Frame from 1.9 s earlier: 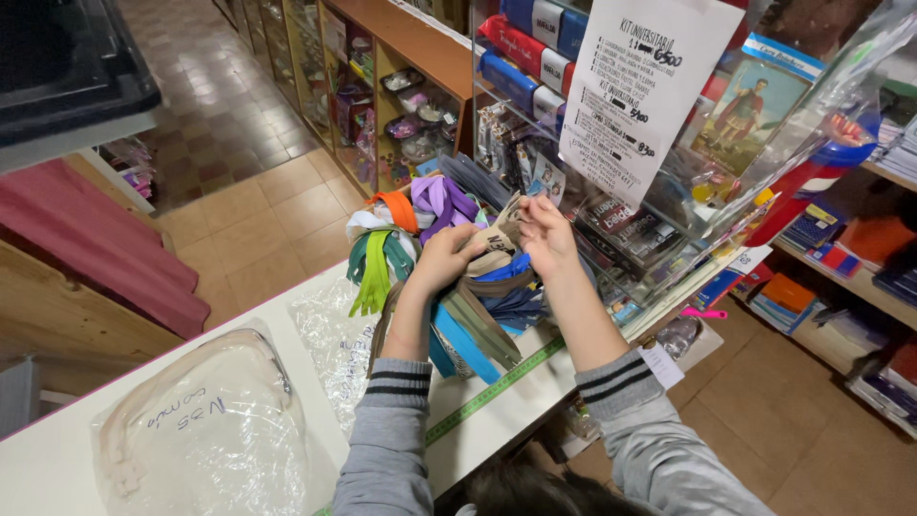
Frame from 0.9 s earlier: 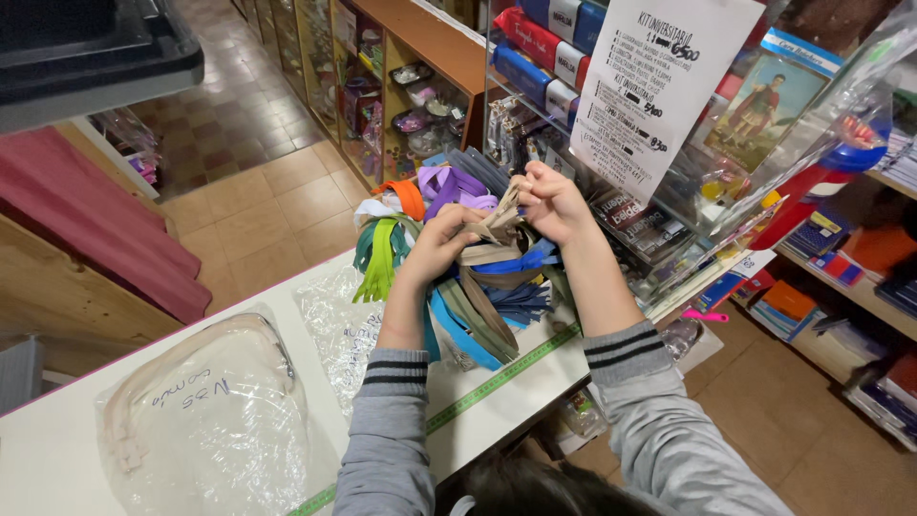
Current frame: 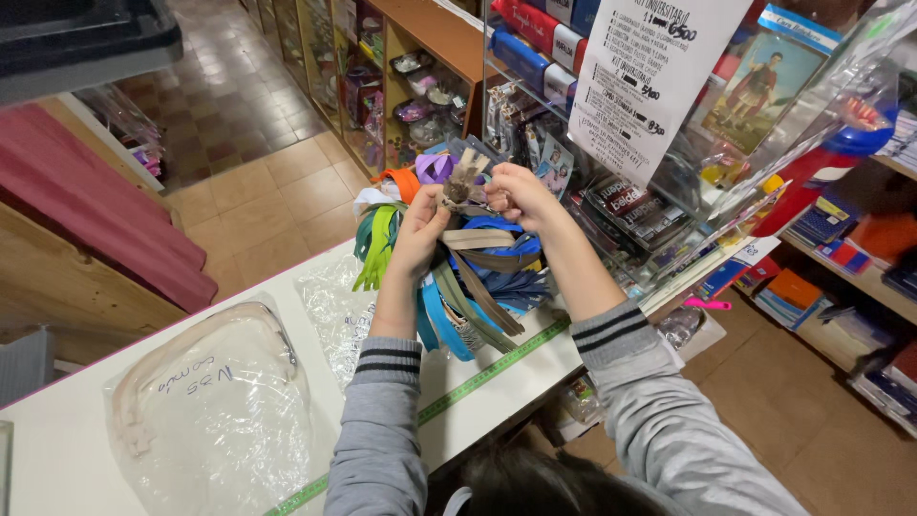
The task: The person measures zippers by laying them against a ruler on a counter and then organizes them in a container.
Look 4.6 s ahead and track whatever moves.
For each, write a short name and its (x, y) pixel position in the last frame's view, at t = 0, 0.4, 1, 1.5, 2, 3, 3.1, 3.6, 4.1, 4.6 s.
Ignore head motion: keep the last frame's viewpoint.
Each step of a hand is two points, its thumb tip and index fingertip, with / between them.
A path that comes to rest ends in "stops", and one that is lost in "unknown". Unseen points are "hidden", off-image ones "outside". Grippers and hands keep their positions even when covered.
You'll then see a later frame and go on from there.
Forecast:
bunch of beige and brown zippers: (460, 191) (466, 192) (475, 195) (479, 196) (488, 208) (473, 200) (476, 203) (472, 203) (480, 199) (451, 192)
paper band marked N35: (456, 193) (462, 191) (479, 189) (483, 193) (493, 211) (482, 196) (486, 199) (494, 191) (499, 166) (495, 169)
left hand: (448, 204)/(452, 194) (453, 201)/(463, 193) (470, 209)/(472, 191) (473, 212)/(476, 192) (479, 226)/(483, 206) (466, 211)/(470, 197) (469, 211)/(471, 195) (474, 215)/(469, 194) (471, 220)/(473, 194) (460, 208)/(460, 194)
right hand: (485, 188)/(496, 177) (476, 201)/(478, 188) (475, 199)/(481, 187) (491, 192)/(490, 179) (507, 172)/(491, 152) (508, 188)/(499, 167) (500, 187)/(501, 168) (480, 203)/(495, 178) (516, 137)/(510, 147) (502, 156)/(505, 157)

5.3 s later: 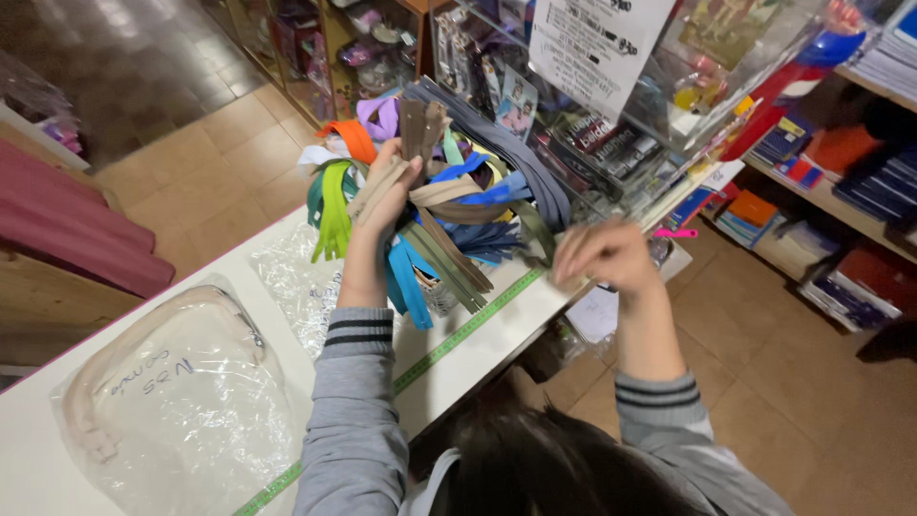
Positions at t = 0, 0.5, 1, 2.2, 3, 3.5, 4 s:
bunch of beige and brown zippers: (413, 143) (422, 144) (457, 163) hidden hidden hidden hidden
paper band marked N35: (562, 275) (509, 274) (514, 272) (513, 283) stops
clear labeled plastic bag of zippers: (182, 398) (182, 398) (182, 398) (182, 398) (182, 398) (182, 398) (175, 434)
beige zipper: hidden hidden hidden (299, 497) outside outside outside
left hand: (417, 155)/(416, 145) (427, 155)/(421, 140) (465, 152)/(452, 126) outside outside outside outside
right hand: (574, 282)/(572, 275) (534, 288)/(517, 269) (523, 298)/(514, 286) (388, 406)/(383, 426) (324, 505)/(326, 492) (348, 467)/(342, 447) (273, 495)/(282, 485)

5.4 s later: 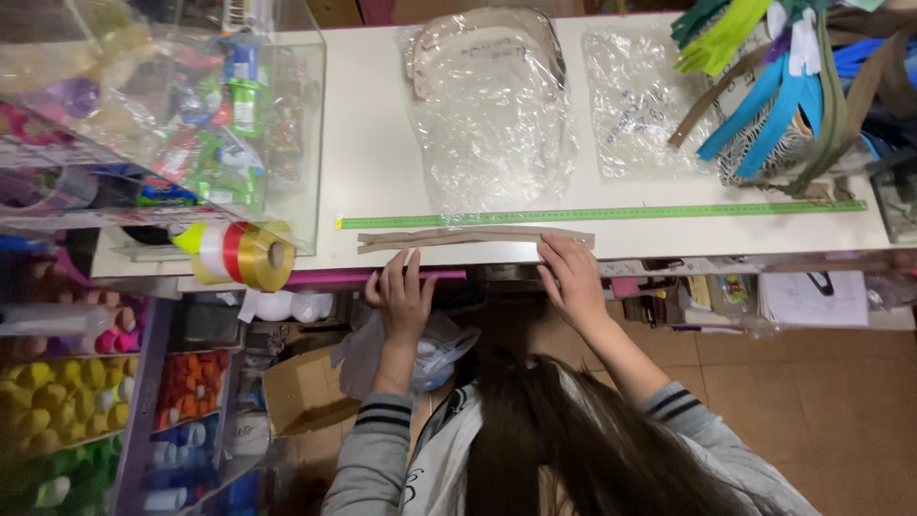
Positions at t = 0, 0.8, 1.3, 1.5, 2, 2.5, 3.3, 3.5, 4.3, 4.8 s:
beige zipper: (476, 236) (449, 233) (451, 232) (452, 231) (450, 231) (466, 234) (520, 187) (518, 165) (493, 93) (486, 27)
left hand: (439, 277)/(417, 253) (380, 264)/(355, 240) (393, 264)/(355, 235) (394, 266)/(356, 236) (396, 266)/(354, 232) (376, 268)/(380, 264) (469, 255)/(473, 264) (501, 237)/(502, 244) (516, 199)/(503, 171) (516, 224)/(516, 208)
right hand: (538, 266)/(538, 246) (523, 263)/(519, 243) (524, 261)/(522, 241) (537, 258)/(536, 236) (556, 247)/(555, 231) (555, 247)/(550, 247) (566, 242)/(561, 234) (551, 233)/(551, 230) (505, 152)/(510, 146) (478, 80)/(485, 74)

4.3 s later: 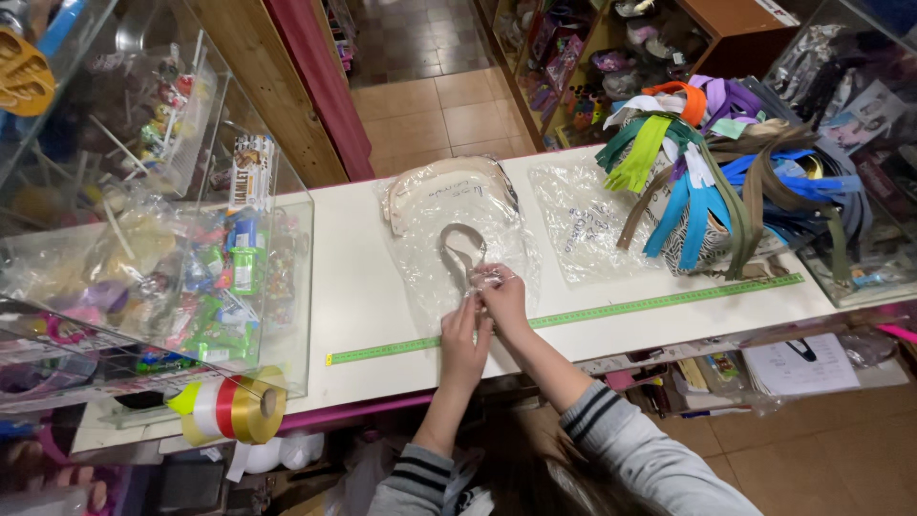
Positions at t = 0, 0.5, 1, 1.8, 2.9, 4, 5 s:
beige zipper: (457, 229) (446, 181) (450, 176) stops
brown zipper: hidden hidden hidden hidden (771, 188) (654, 293) (452, 364)
left hand: (489, 319)/(475, 295) (494, 340)/(491, 325) (486, 346)/(487, 333) (487, 344)/(482, 324) (722, 301)/(728, 301) (583, 338)/(587, 341) (360, 381)/(342, 382)
right hand: (474, 278)/(477, 272) (443, 221)/(448, 216) (424, 223)/(418, 216) (462, 324)/(456, 315) (759, 209)/(778, 200) (718, 261)/(717, 270) (540, 354)/(553, 328)

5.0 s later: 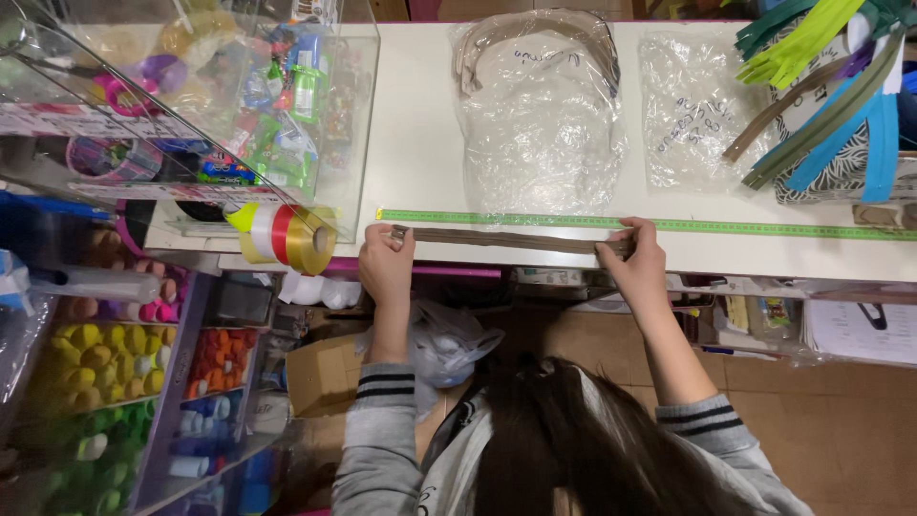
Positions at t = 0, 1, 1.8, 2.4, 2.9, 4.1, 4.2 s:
brown zipper: (504, 239) (488, 238) (483, 234) (485, 237) (521, 296) (518, 130) (525, 119)
left hand: (409, 237)/(391, 234) (384, 230)/(381, 230) (390, 235)/(386, 224) (393, 237)/(388, 226) (452, 275)/(451, 280) (543, 216)/(544, 187) (546, 229)/(557, 204)
right hand: (600, 249)/(623, 226) (580, 267)/(576, 250) (600, 262)/(595, 247) (593, 253)/(596, 237) (609, 258)/(610, 264) (570, 174)/(563, 183) (575, 160)/(577, 149)

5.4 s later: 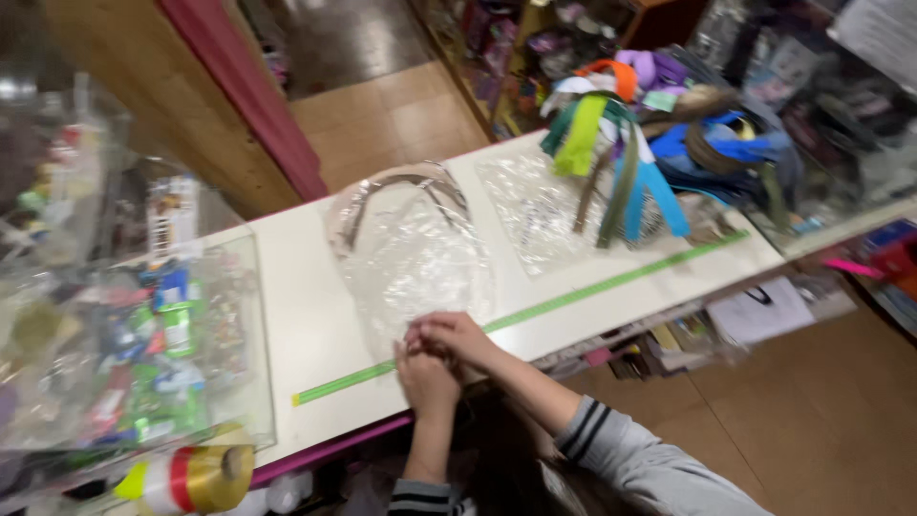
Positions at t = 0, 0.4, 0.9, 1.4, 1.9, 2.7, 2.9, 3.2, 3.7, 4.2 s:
brown zipper: hidden hidden hidden (713, 125) (681, 147) (625, 133) (603, 194) (478, 256) (405, 357) (438, 389)
left hand: (446, 353)/(436, 347) (461, 356)/(441, 339) (669, 269)/(659, 263) (717, 191)/(720, 179) (676, 138)/(678, 143) (631, 164)/(637, 169) (595, 188)/(599, 194) (513, 241)/(507, 245) (352, 348)/(365, 346) (319, 423)/(330, 415)
right hand: (418, 333)/(407, 326) (618, 370)/(607, 363) (733, 207)/(742, 194) (724, 146)/(735, 145) (684, 156)/(697, 142) (692, 143)/(694, 140) (694, 143)/(696, 142) (728, 179)/(715, 185) (489, 355)/(472, 344) (535, 344)/(537, 342)

